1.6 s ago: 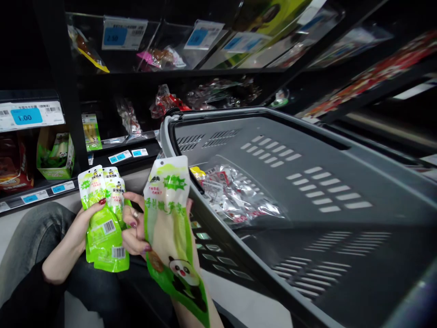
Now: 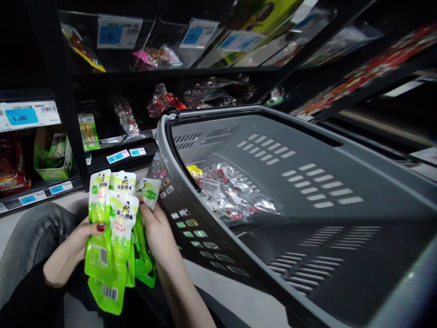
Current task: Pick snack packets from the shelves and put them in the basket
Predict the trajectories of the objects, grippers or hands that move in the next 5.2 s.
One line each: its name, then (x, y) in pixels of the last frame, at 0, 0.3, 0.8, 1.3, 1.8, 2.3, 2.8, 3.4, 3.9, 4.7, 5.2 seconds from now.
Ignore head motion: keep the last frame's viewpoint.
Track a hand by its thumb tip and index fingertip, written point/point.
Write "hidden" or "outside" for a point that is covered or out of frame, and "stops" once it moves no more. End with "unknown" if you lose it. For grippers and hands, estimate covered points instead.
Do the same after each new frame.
bunch of green snack packets: (111, 237) (116, 244) (116, 238) (106, 212) (103, 220) (109, 239) (107, 222) (96, 216) (91, 208) (93, 214) (93, 215)
green bamboo shoot packet: (145, 219) (144, 255) (146, 247) hidden hidden hidden hidden hidden hidden hidden hidden
green bamboo shoot packet: hidden hidden hidden hidden (127, 196) (134, 184) (144, 196) (119, 230) (111, 230) (129, 210) (127, 215)
left hand: (107, 228)/(115, 214) (112, 243)/(127, 214) (115, 231)/(121, 215) (110, 205)/(113, 201) (117, 215)/(116, 204) (116, 222)/(118, 206) (108, 208)/(108, 198) (109, 205)/(108, 203) (108, 206)/(106, 204) (105, 204)/(105, 196) (107, 207)/(107, 198)
right hand: (139, 200)/(135, 191) (128, 206)/(120, 204) (156, 193)/(139, 190) (104, 228)/(113, 204) (127, 204)/(130, 210) (131, 201)/(141, 204) (150, 221)/(146, 200) (125, 218)/(135, 229) (116, 225)/(117, 227) (139, 204)/(144, 209) (139, 208)/(142, 213)

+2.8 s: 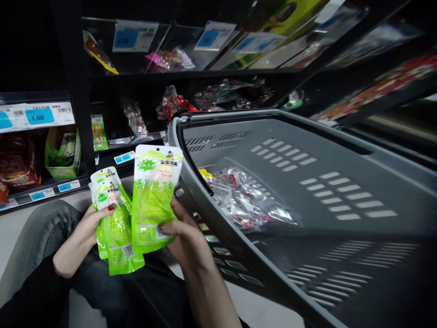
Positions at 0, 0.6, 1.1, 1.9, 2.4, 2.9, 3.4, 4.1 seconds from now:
bunch of green snack packets: (115, 221) (104, 215) (99, 207) (101, 213) (101, 214) stops
green bamboo shoot packet: (154, 198) (127, 230) (119, 229) (138, 210) (138, 215) (138, 219) (139, 217) (139, 215)
right hand: (160, 222)/(156, 201) (134, 219)/(143, 230) (123, 225)/(125, 227) (149, 205)/(154, 210) (149, 209)/(153, 214) stops

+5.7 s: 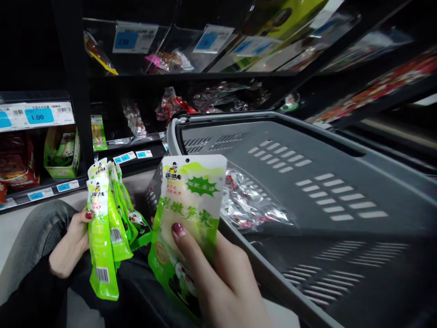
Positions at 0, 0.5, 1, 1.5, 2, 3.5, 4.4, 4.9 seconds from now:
bunch of green snack packets: (109, 223) (108, 229) (109, 237) (117, 231) (118, 235) (104, 210) stops
green bamboo shoot packet: (186, 228) (190, 234) (175, 230) (148, 211) (142, 216) hidden hidden hidden
left hand: (96, 218)/(103, 203) (94, 238)/(109, 200) (97, 241)/(111, 205) (111, 230)/(119, 199) (112, 237)/(123, 202) (112, 200)/(112, 194) (113, 202)/(116, 196) (114, 203)/(117, 197)
right hand: (173, 223)/(166, 236) (187, 232)/(169, 214) (171, 236)/(162, 232) (144, 205)/(134, 203) (141, 203)/(132, 216) (150, 203)/(143, 195) (154, 204)/(150, 195) (157, 203)/(151, 197)

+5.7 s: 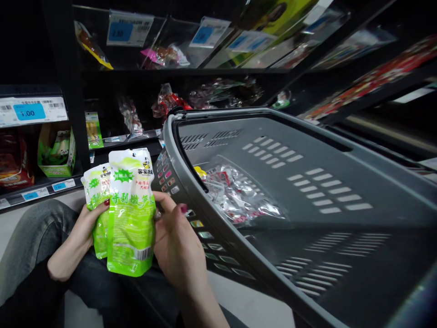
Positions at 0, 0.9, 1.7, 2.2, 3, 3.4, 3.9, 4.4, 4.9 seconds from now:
bunch of green snack packets: (98, 210) (102, 227) (110, 226) (112, 225) (104, 215) stops
green bamboo shoot packet: (130, 211) (138, 222) (135, 219) hidden hidden hidden hidden hidden hidden
green bamboo shoot packet: hidden hidden hidden (116, 220) (142, 208) (136, 208) (139, 209) stops
left hand: (111, 203)/(110, 198) (85, 216)/(93, 205) (102, 210)/(111, 202) (112, 205)/(114, 202) (107, 197)/(113, 198) (110, 200)/(112, 200) (109, 198)/(114, 196) stops
right hand: (176, 198)/(145, 197) (141, 215)/(130, 198) (144, 204)/(142, 191) (120, 214)/(128, 220) (160, 206)/(154, 193) (152, 206)/(146, 195) (155, 205)/(146, 195) (162, 204)/(153, 192) (180, 203)/(153, 192)

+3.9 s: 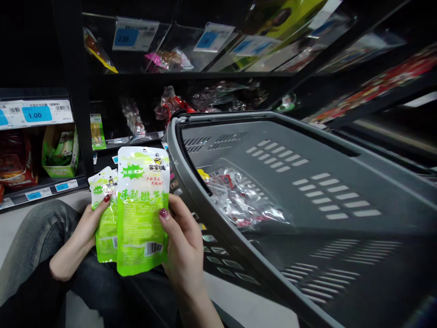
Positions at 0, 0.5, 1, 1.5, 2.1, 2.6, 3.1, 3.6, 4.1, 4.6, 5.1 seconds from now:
bunch of green snack packets: (104, 217) (105, 217) (106, 218) (107, 217) (112, 217) (112, 217) (115, 222) (113, 221) (111, 222) (118, 218) (114, 218)
green bamboo shoot packet: (143, 210) (144, 210) (145, 211) (147, 210) (175, 234) (195, 221) (192, 220) (150, 209) (133, 215) hidden hidden
left hand: (112, 199)/(117, 197) (113, 199)/(118, 199) (113, 199)/(118, 198) (113, 199)/(118, 200) (112, 198)/(117, 201) (113, 199)/(117, 202) (90, 207)/(98, 209) (91, 203)/(100, 203) (99, 199)/(108, 199) (114, 202)/(114, 203) (118, 204)/(121, 207)
right hand: (159, 208)/(150, 197) (166, 207)/(157, 194) (185, 205)/(157, 194) (203, 206)/(158, 195) (167, 199)/(155, 204) (170, 197)/(162, 221) (199, 237)/(202, 218) (157, 208)/(154, 204) (141, 207)/(131, 206) (124, 216)/(128, 207) (128, 213)/(129, 219)

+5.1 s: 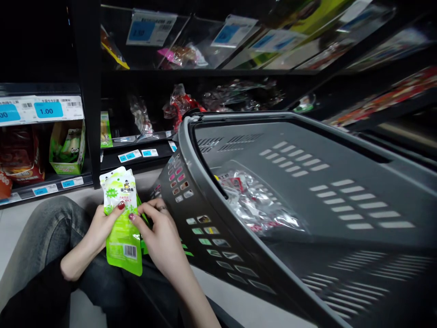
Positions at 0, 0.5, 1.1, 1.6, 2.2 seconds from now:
green bamboo shoot packet: (123, 228) (159, 212) (155, 212) (153, 213) (217, 238)
left hand: (126, 204)/(128, 206) (127, 208)/(129, 196) (129, 210)/(131, 200) stops
right hand: (135, 212)/(137, 219) (176, 200)/(176, 203) (171, 202)/(170, 202) (167, 202)/(167, 201) (190, 205)/(172, 214)

